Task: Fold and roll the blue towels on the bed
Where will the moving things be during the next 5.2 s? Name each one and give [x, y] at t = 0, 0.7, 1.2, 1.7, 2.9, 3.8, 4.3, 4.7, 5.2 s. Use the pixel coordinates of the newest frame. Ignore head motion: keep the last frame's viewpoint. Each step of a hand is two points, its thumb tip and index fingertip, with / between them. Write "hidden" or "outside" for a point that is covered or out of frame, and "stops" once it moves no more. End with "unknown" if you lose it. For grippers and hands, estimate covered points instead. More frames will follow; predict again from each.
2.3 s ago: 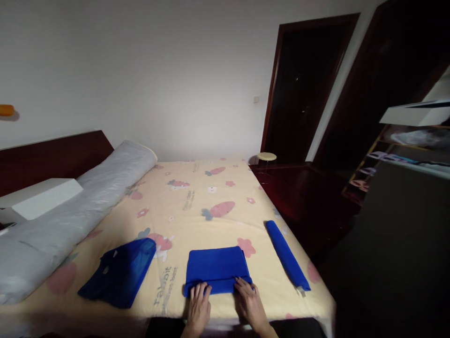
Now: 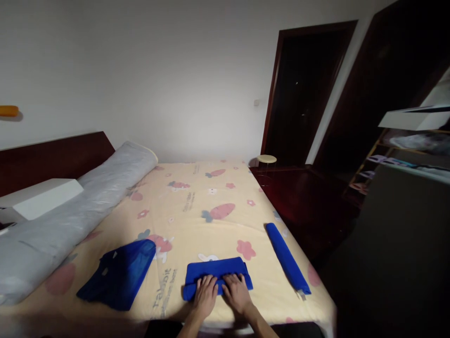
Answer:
left hand: [213, 285]/[217, 279] [210, 282]/[210, 270] [189, 283]/[190, 270] [198, 297]/[206, 280] [212, 288]/[215, 273] [199, 301]/[208, 280] [199, 282]/[206, 268] [210, 279]/[217, 263] [201, 283]/[206, 265]
right hand: [226, 283]/[222, 279] [223, 278]/[222, 271] [244, 279]/[238, 272] [242, 289]/[233, 276] [228, 291]/[221, 275] [242, 296]/[235, 280] [236, 278]/[230, 262] [221, 283]/[215, 263] [233, 281]/[224, 261]

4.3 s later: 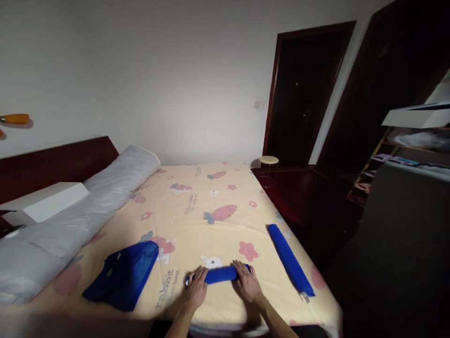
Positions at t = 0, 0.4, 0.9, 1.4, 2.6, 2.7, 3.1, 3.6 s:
left hand: [201, 284]/[208, 269] [212, 280]/[219, 265] [203, 285]/[208, 266] [196, 285]/[201, 267] [207, 283]/[210, 265] [206, 283]/[209, 266] [194, 286]/[199, 269] [192, 285]/[196, 274]
right hand: [238, 279]/[232, 263] [223, 285]/[216, 264] [235, 282]/[225, 263] [236, 277]/[231, 263] [229, 282]/[221, 265] [231, 282]/[223, 265] [242, 279]/[235, 263] [240, 265]/[238, 259]

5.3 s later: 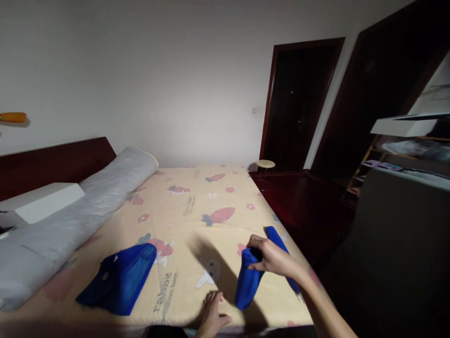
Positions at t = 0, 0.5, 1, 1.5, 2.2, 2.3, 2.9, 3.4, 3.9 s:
royal blue towel with white tag: [248, 278] [271, 255] [272, 243] [269, 253] [266, 251] [265, 251] [272, 256] stops
left hand: [225, 318]/[223, 297] [225, 319]/[226, 302] [224, 321]/[226, 302] [222, 320]/[227, 302] [221, 320]/[227, 303] [221, 320]/[226, 303] [221, 322]/[226, 304] [218, 310]/[222, 305] [154, 284]/[157, 278]
right hand: [248, 266]/[247, 252] [276, 234]/[278, 228] [286, 266]/[283, 257] [283, 282]/[281, 272] [278, 274]/[267, 259] [275, 272]/[262, 256] [274, 263]/[273, 251] [275, 269]/[264, 255] [276, 274]/[267, 265]

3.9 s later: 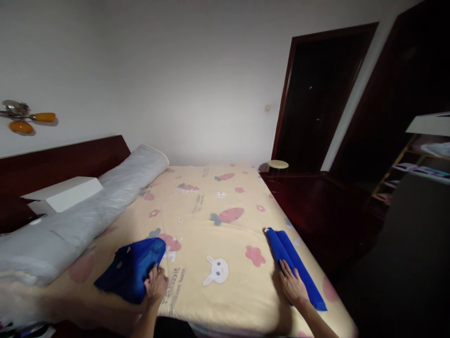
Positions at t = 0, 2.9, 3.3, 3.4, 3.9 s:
lighter blue towel: [135, 269] [138, 245] [163, 219] [180, 219] [260, 275]
left hand: [163, 277]/[166, 271] [116, 217]/[120, 210] [144, 200]/[155, 190] [157, 199]/[171, 188] [255, 277]/[262, 274]

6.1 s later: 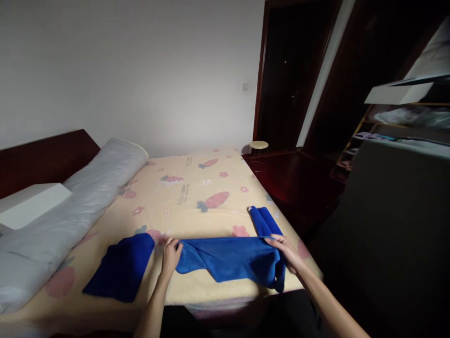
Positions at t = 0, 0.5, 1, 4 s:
lighter blue towel: [231, 259] [218, 266] [215, 268] [205, 257]
left hand: [181, 243]/[181, 247] [158, 248]/[149, 257] [142, 261]/[141, 263] [129, 278]/[132, 275]
right hand: [264, 239]/[272, 248] [270, 263]/[270, 260] [273, 245]/[276, 247] [272, 265]/[274, 269]

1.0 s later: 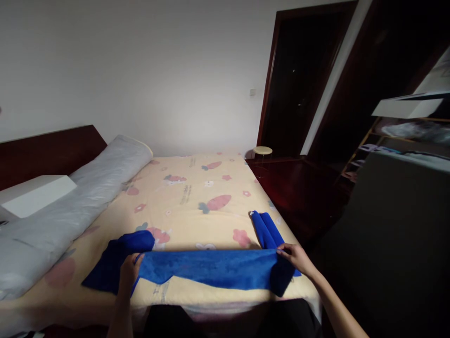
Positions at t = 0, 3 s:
lighter blue towel: [215, 269] [204, 258]
left hand: [143, 256]/[142, 259] [129, 272]/[132, 270]
right hand: [275, 250]/[278, 253] [272, 270]/[274, 275]

